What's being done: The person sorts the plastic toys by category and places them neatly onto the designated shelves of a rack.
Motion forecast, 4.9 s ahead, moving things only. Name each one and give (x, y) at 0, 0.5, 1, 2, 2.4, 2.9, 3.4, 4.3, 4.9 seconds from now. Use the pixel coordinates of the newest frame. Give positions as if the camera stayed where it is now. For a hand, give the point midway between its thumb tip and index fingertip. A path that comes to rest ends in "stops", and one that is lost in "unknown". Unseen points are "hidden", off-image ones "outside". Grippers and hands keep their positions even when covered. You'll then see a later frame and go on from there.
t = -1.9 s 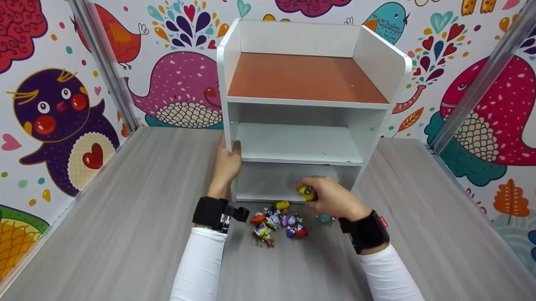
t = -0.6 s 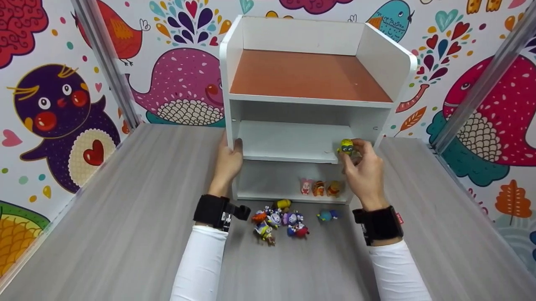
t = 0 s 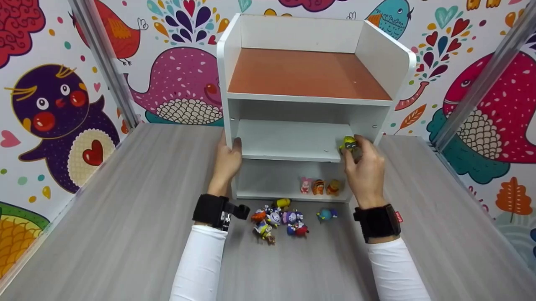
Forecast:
right hand: (348, 147) (351, 146) (353, 146) (360, 146) (328, 169) (282, 208) (284, 216) (280, 228) (279, 221)

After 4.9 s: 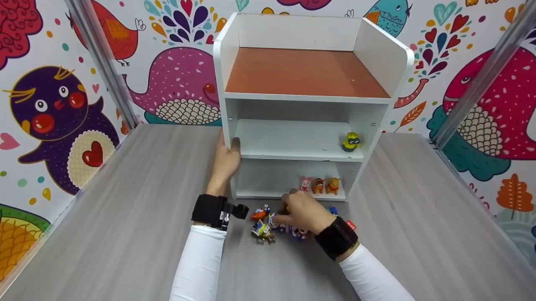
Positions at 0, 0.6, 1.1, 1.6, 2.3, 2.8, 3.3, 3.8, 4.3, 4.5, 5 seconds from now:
yellow minion figure with black hair: (287, 209) (290, 199) (283, 191) (301, 163) (333, 145) stops
right hand: (279, 220) (285, 209) (281, 198) (298, 163) (332, 149) stops

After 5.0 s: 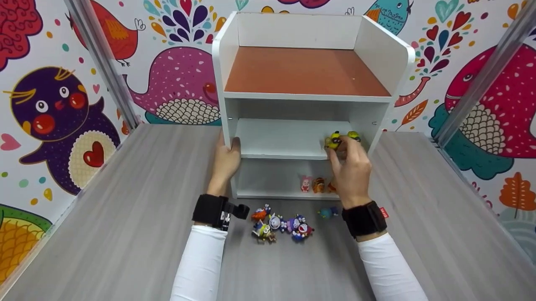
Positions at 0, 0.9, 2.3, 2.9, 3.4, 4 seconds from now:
crowned minion figure: (264, 232) (264, 232) (264, 232) (263, 232) (262, 232) (256, 222)
right hand: (335, 147) (334, 147) (280, 204) (261, 223) (262, 237) (259, 222)

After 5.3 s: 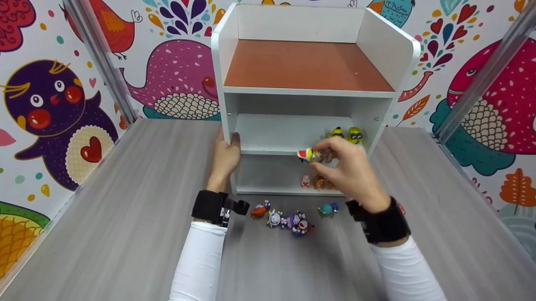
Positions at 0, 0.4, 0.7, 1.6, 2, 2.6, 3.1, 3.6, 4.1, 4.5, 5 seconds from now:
crowned minion figure: (313, 156) (320, 136) (315, 130) (311, 137) (311, 137) stops
sheep figure with teal hat: (328, 209) (328, 209) (328, 209) (328, 209) (328, 209) (328, 209) (328, 209) hidden hidden hidden (322, 197)
right hand: (312, 162) (319, 141) (314, 134) (310, 137) (311, 135) (316, 144) (320, 187) (320, 209) (325, 211) (326, 212) (319, 211)

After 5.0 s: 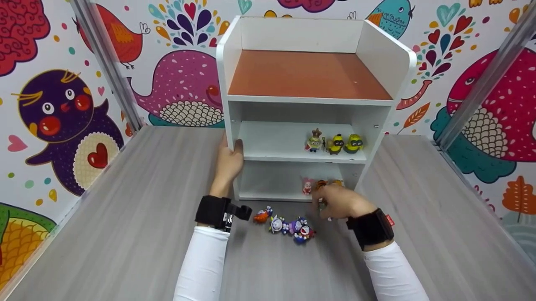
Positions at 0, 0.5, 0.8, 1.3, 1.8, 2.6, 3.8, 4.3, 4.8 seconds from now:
sheep figure with teal hat: (322, 203) (323, 201) (325, 195) (352, 132) (383, 84) (370, 83) (370, 79) stops
right hand: (320, 217) (320, 210) (317, 200) (348, 133) (381, 82) (371, 75) (370, 75) (361, 114) (315, 198)

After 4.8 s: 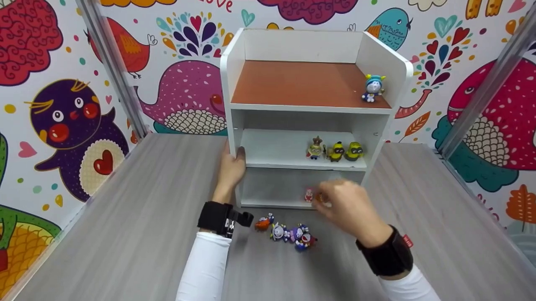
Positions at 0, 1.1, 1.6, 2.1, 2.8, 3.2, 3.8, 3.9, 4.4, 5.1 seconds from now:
red, white and blue cartoon figure: (306, 242) (301, 239) (302, 240) (310, 232) (312, 208) (313, 205) (321, 190) (323, 190) (340, 156) (348, 94)
right hand: (316, 204) (297, 243) (302, 241) (305, 235) (310, 216) (309, 211) (315, 190) (317, 188) (340, 158) (349, 89)

